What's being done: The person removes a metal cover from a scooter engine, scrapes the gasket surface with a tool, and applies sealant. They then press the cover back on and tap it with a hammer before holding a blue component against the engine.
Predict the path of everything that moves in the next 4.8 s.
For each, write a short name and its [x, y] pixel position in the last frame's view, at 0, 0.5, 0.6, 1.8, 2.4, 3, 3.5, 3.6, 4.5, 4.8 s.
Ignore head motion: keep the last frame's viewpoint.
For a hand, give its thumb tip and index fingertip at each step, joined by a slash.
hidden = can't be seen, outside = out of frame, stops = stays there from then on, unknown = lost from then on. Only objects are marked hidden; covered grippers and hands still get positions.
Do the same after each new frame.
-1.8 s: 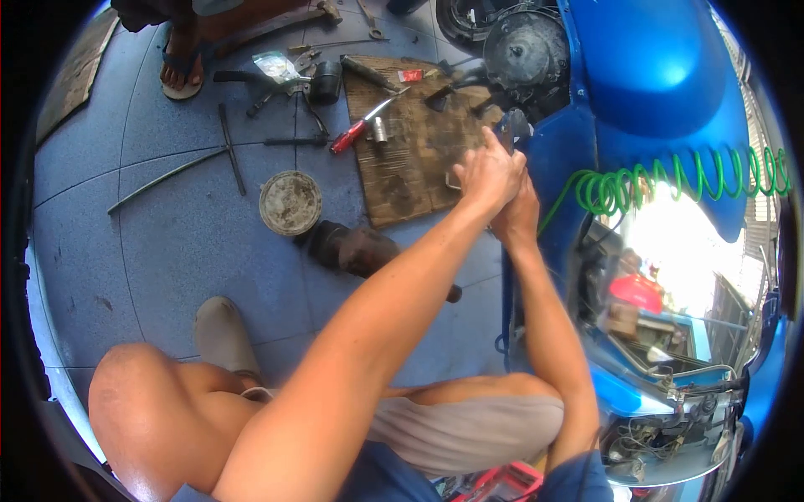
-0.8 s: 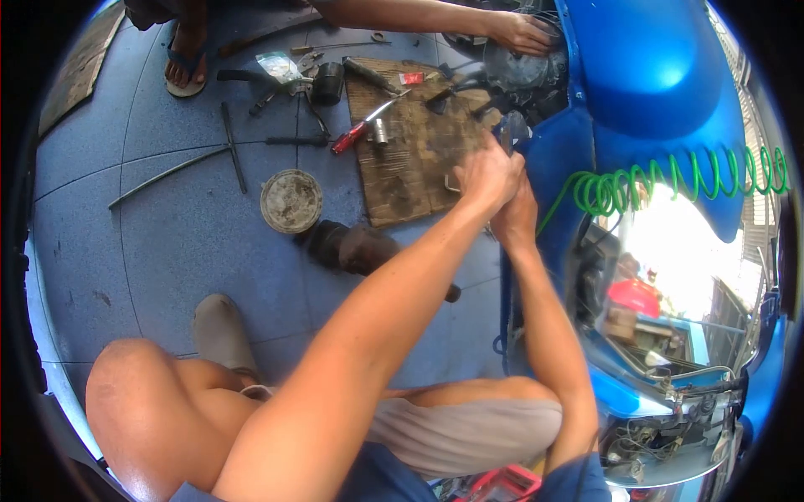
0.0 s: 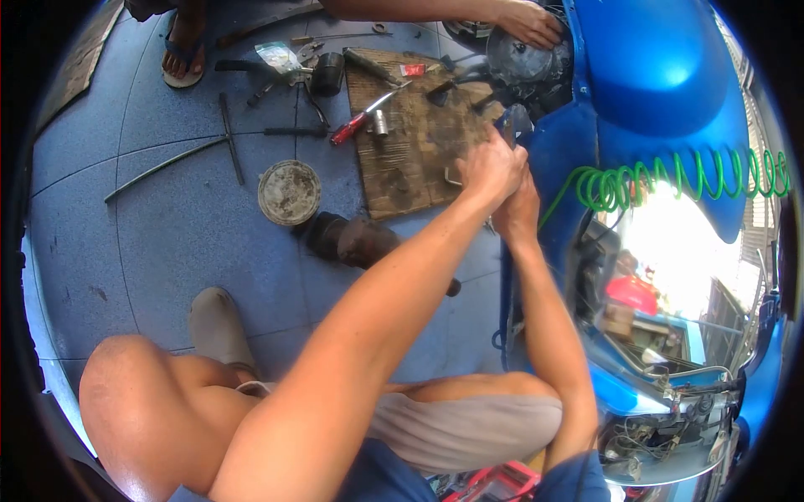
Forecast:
left hand: [520, 151]/[480, 125] [520, 152]/[478, 123] [521, 152]/[478, 125] [520, 152]/[479, 123] [519, 152]/[480, 125] [519, 152]/[481, 127] [521, 149]/[486, 133] [523, 148]/[487, 135] [217, 166]/[216, 165] [191, 240]/[191, 230]
right hand: [489, 175]/[507, 152] [487, 175]/[505, 151] [487, 174]/[505, 152] [497, 178]/[510, 156] [497, 179]/[509, 159] [499, 179]/[509, 162] stops

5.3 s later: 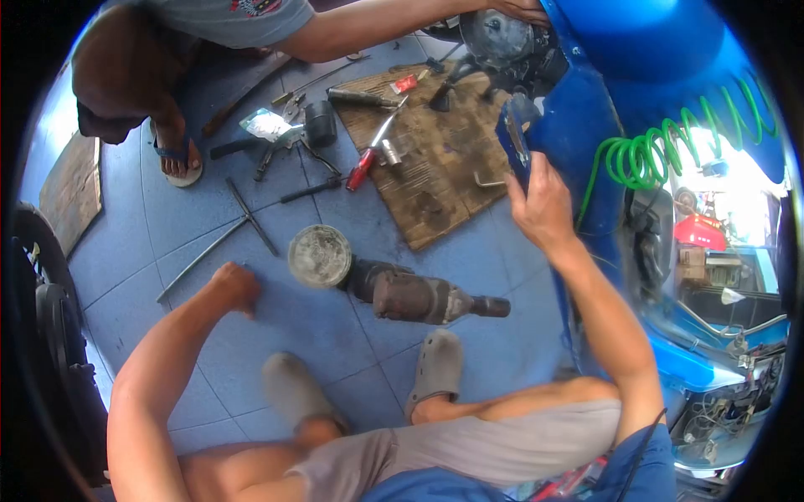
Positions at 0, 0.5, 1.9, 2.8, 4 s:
left hand: [249, 321]/[243, 302] [259, 303]/[258, 283] [260, 301]/[257, 279] stops

